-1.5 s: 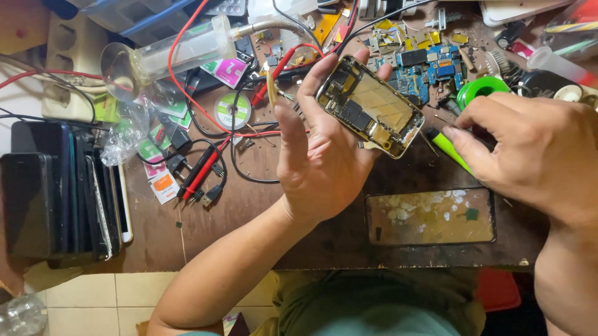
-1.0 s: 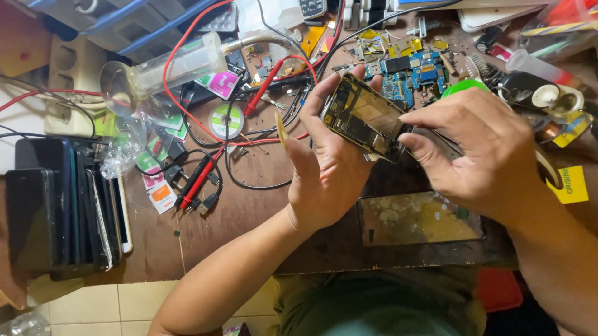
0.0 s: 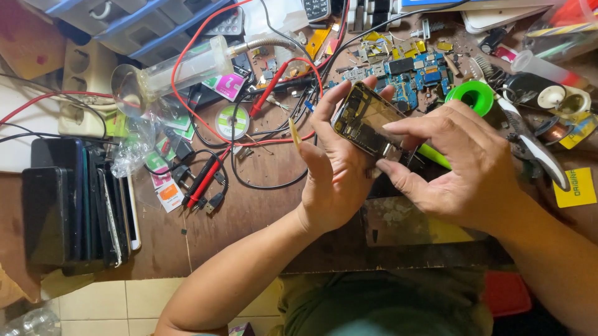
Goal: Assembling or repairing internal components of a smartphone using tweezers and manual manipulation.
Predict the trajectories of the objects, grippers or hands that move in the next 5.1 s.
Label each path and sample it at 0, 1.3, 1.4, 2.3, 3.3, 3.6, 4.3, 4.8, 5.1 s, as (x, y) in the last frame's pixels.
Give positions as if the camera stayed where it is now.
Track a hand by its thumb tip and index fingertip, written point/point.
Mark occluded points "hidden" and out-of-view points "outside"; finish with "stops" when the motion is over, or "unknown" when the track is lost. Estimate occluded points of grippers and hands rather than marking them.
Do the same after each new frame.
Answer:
opened smartphone chassis with exposed internals: (372, 121) (370, 129) (367, 135) (406, 102) (395, 105) (397, 110) (399, 114) (405, 125) (401, 122)
left hand: (297, 147)/(347, 88) (271, 114)/(344, 78) (272, 107)/(352, 80) (298, 84)/(341, 69) (394, 142)/(366, 79) (405, 148)/(372, 85) (393, 144)/(375, 82) (408, 157)/(388, 94) (403, 152)/(386, 93)
right hand: (381, 161)/(388, 129) (390, 180)/(421, 145) (404, 164)/(436, 128) (472, 96)/(475, 66) (461, 101)/(448, 70) (455, 104)/(446, 71) (459, 89)/(450, 69) (423, 122)/(436, 89) (424, 117)/(441, 89)

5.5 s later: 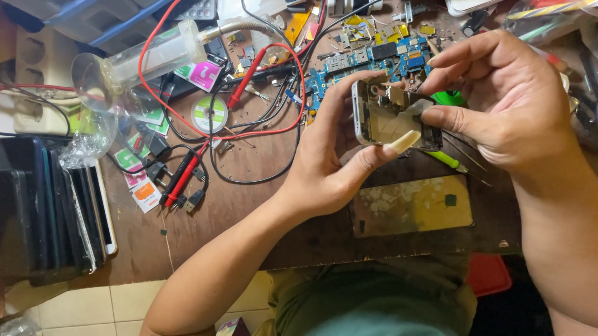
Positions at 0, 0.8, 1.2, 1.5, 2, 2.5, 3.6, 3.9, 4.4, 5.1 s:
opened smartphone chassis with exposed internals: (396, 116) (379, 92) (370, 94) (369, 95) (368, 96) (364, 90) (365, 87) (370, 90) (357, 81) (391, 91)
left hand: (391, 146)/(379, 79) (342, 103)/(350, 92) (337, 94)/(347, 84) (335, 93)/(346, 76) (335, 93)/(346, 80) (330, 91)/(337, 82) (349, 125)/(334, 99) (353, 130)/(337, 98) (324, 104)/(316, 94) (356, 105)/(351, 89)
right hand: (423, 116)/(442, 61) (446, 99)/(447, 62) (420, 120)/(433, 79) (420, 114)/(425, 76) (415, 119)/(428, 75) (418, 102)/(417, 79) (398, 109)/(422, 79) (400, 110)/(425, 78) (379, 136)/(439, 53) (424, 118)/(453, 42)

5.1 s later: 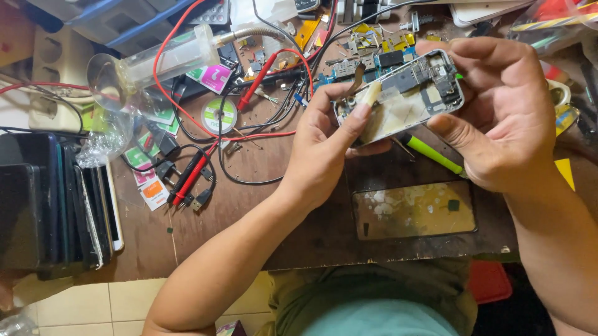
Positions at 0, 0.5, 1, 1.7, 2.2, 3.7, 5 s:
opened smartphone chassis with exposed internals: (399, 98) (403, 133) (403, 147) (405, 149) (404, 150) (394, 139) (378, 108)
left hand: (364, 111)/(359, 95) (392, 141)/(385, 114) (384, 133)/(392, 111) (392, 140)/(390, 104) (388, 138)/(392, 112) (369, 120)/(383, 90) (330, 104)/(345, 93)
right hand: (430, 124)/(460, 53) (433, 104)/(428, 74) (431, 106)/(422, 85) (430, 107)/(417, 88) (430, 106)/(417, 90) (430, 102)/(417, 85) (370, 143)/(378, 104)

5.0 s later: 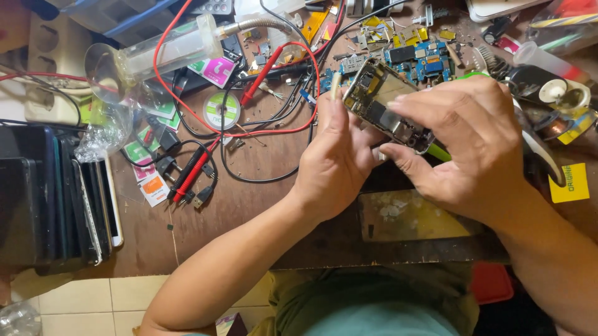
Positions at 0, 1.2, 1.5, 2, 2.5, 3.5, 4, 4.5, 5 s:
opened smartphone chassis with exposed internals: (391, 106) (403, 130) (386, 108) (388, 113) (397, 121) (397, 121) (400, 125) (404, 130) (406, 132)
left hand: (340, 100)/(356, 89) (354, 115)/(391, 89) (319, 97)/(349, 69) (322, 99)/(354, 73) (338, 110)/(377, 80) (335, 103)/(375, 80) (343, 108)/(384, 87) (352, 117)/(390, 96) (362, 123)/(397, 100)
right hand: (381, 143)/(392, 103) (380, 166)/(405, 121) (385, 152)/(402, 149) (385, 155)/(391, 118) (385, 147)/(402, 125) (390, 147)/(408, 128) (391, 154)/(414, 126) (380, 140)/(401, 125) (400, 130)/(414, 124)

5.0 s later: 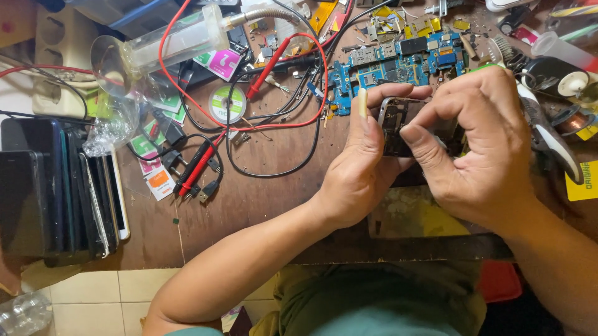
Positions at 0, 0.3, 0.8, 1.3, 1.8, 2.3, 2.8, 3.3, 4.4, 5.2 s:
opened smartphone chassis with exposed internals: (417, 128) (373, 88) (373, 88) (377, 90) (396, 103) (400, 108) (397, 105) (397, 108) stops
left hand: (370, 118)/(407, 94) (300, 81)/(336, 51) (296, 81)/(337, 54) (294, 82)/(339, 54) (332, 93)/(366, 69) (345, 101)/(382, 78) (323, 87)/(364, 69) (310, 89)/(369, 75) (335, 83)/(377, 71) (332, 83)/(373, 72)
right hand: (410, 125)/(424, 119) (437, 115)/(460, 115) (427, 116)/(440, 108) (421, 123)/(448, 115) (407, 135)/(440, 98) (418, 129)/(450, 112) (403, 151)/(431, 125) (401, 139)/(433, 113) (406, 146)/(422, 113) (408, 132)/(421, 120)

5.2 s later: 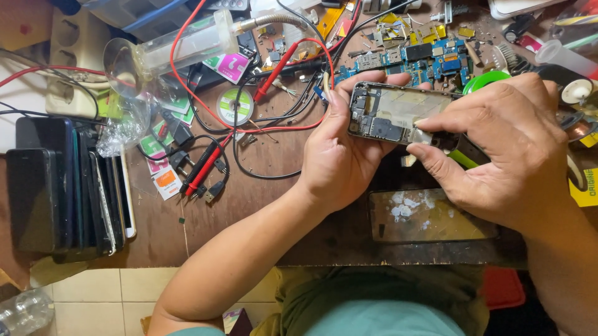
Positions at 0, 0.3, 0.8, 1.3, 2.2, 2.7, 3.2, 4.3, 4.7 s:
opened smartphone chassis with exposed internals: (402, 117) (403, 118) (401, 117) (422, 167) (412, 185) (409, 187) (408, 187) (410, 159) (397, 141)
left hand: (338, 88)/(378, 77) (337, 89)/(380, 79) (337, 88)/(379, 80) (347, 89)/(417, 109) (344, 126)/(432, 117) (344, 133)/(433, 114) (360, 104)/(422, 99) (408, 132)/(412, 94) (391, 116)/(388, 85)
right hand: (412, 136)/(425, 124) (410, 141)/(425, 128) (409, 137)/(423, 125) (433, 137)/(440, 119) (413, 140)/(422, 142) (418, 146)/(425, 151) (421, 139)/(414, 130) (456, 104)/(447, 100) (490, 89)/(496, 88)

